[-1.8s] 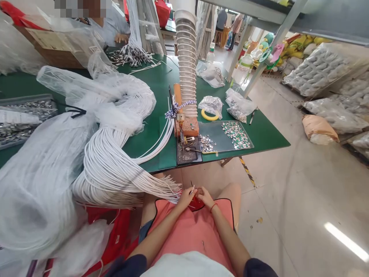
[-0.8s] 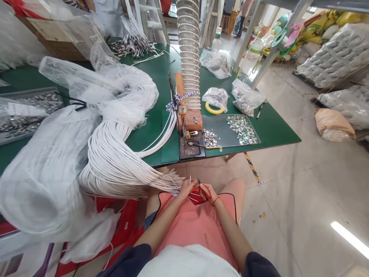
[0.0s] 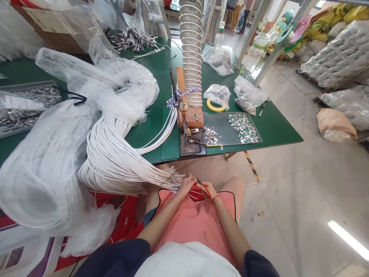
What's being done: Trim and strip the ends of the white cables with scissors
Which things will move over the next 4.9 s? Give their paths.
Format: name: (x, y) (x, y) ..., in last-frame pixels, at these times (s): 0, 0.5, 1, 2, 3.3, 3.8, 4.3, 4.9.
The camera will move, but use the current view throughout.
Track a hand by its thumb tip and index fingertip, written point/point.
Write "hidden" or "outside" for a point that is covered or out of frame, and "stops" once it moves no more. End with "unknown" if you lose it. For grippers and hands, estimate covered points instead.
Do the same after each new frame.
right hand: (198, 184)/(202, 191) (198, 183)/(202, 189) (200, 180)/(202, 184) (199, 180)/(203, 188) (202, 177)/(201, 182) (199, 180)/(200, 187) (199, 179)/(200, 187) (198, 182)/(201, 189)

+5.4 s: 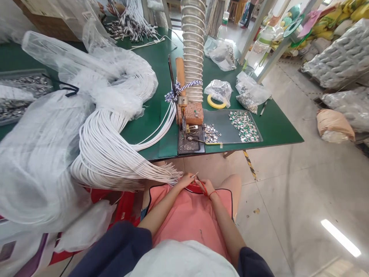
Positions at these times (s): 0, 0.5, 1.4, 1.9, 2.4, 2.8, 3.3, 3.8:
red-handled scissors: (201, 185) (201, 185) (207, 180) (206, 180) (206, 179) (204, 181) stops

